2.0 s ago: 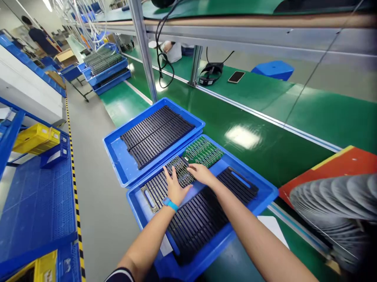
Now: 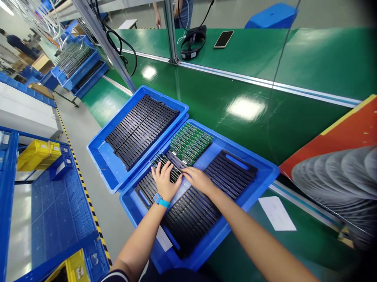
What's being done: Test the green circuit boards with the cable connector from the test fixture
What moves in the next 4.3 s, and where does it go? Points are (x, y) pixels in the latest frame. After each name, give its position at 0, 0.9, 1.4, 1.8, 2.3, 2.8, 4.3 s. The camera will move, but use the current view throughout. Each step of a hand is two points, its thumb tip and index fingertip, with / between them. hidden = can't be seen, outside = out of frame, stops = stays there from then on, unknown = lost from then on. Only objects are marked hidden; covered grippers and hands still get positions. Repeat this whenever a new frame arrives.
stack of green circuit boards: (166, 168) (165, 169) (161, 171) (160, 172) (163, 171) (165, 170) (162, 179)
green circuit board: hidden hidden hidden (170, 163) (183, 154) (184, 156) hidden
left hand: (179, 174)/(173, 164) (179, 177)/(173, 170) (173, 182)/(168, 175) (174, 182)/(168, 176) (177, 181)/(172, 174) (181, 181)/(176, 171) (176, 193)/(154, 175)
right hand: (183, 173)/(179, 171) (189, 168)/(188, 170) (176, 181)/(174, 180) (181, 173)/(179, 173) (204, 165)/(201, 164) (205, 169)/(202, 168) (176, 186)/(173, 183)

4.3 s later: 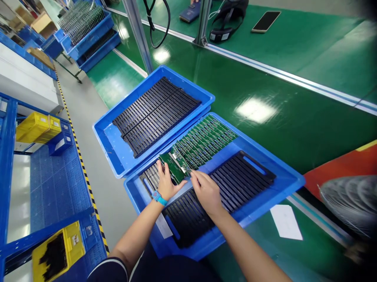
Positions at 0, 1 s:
stack of green circuit boards: (173, 166) (163, 175)
left hand: (185, 180)/(167, 163) (180, 188)/(165, 173)
right hand: (193, 175)/(188, 172) (186, 189)/(181, 184)

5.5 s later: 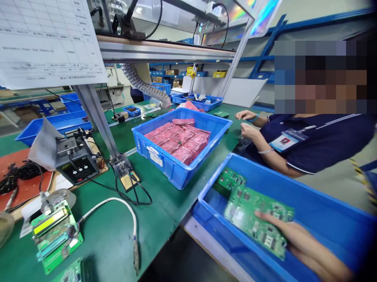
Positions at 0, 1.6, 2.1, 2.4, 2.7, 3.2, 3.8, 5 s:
stack of green circuit boards: (258, 219) (185, 263) outside outside outside outside outside outside
right hand: (253, 213)/(256, 211) (192, 272)/(187, 250) outside outside outside outside outside outside

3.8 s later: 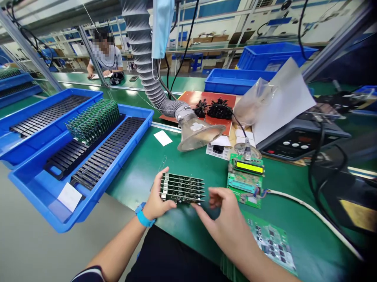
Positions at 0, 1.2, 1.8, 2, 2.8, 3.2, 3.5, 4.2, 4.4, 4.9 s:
stack of green circuit boards: (183, 189) outside outside outside stops
test connector on white cable: outside outside outside outside outside outside outside (359, 259) (354, 260) (353, 258)
left hand: (172, 204)/(166, 169) outside/(267, 249) outside/(258, 236) outside/(272, 242) outside (282, 251)/(262, 203) (292, 266)/(281, 222) (285, 257)/(277, 221) (285, 255)/(277, 220) (283, 254)/(277, 221)
right hand: (197, 201)/(204, 190) outside/(307, 268) outside/(306, 278) outside outside outside outside (351, 251)/(350, 232) (346, 250)/(350, 234) (347, 251)/(346, 238)

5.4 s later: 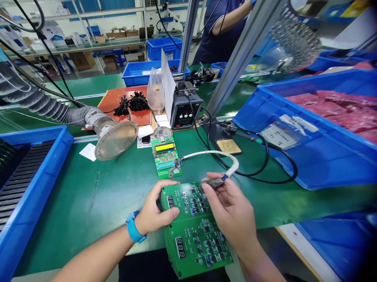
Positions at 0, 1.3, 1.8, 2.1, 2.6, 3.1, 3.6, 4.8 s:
test connector on white cable: (213, 183) (215, 184) (235, 192) (239, 221) (237, 224) (237, 224) (237, 225) (240, 226)
right hand: (205, 184)/(205, 175) (206, 185)/(206, 178) (224, 194)/(224, 184) (230, 222)/(231, 208) (224, 227)/(224, 212) (226, 227)/(224, 214) (227, 229)/(225, 215) (229, 229)/(227, 216)

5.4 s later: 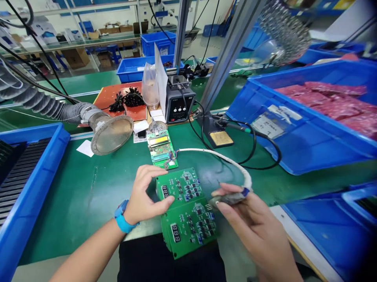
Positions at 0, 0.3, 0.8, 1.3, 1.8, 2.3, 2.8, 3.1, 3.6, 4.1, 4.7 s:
green circuit board with digit displays: (186, 209) (130, 194) (112, 190) stops
test connector on white cable: (228, 199) (216, 169) (201, 168) (199, 168) (200, 169) (198, 172) (199, 169) (200, 169) (200, 169) (212, 173) (215, 197)
left hand: (173, 197)/(170, 175) (112, 181)/(109, 167) (110, 181)/(100, 174) (196, 242)/(191, 193) (184, 227)/(189, 193) (185, 227)/(191, 193) (193, 249)/(199, 225) (195, 239)/(198, 232) (194, 238)/(198, 231) stops
right hand: (221, 201)/(221, 185) (213, 169)/(213, 158) (196, 170)/(197, 158) (192, 172)/(192, 161) (193, 172)/(193, 164) (195, 174)/(194, 165) (194, 173)/(193, 164) (194, 173)/(194, 164) (193, 173)/(193, 166) (206, 175)/(206, 164) (208, 201)/(207, 189)

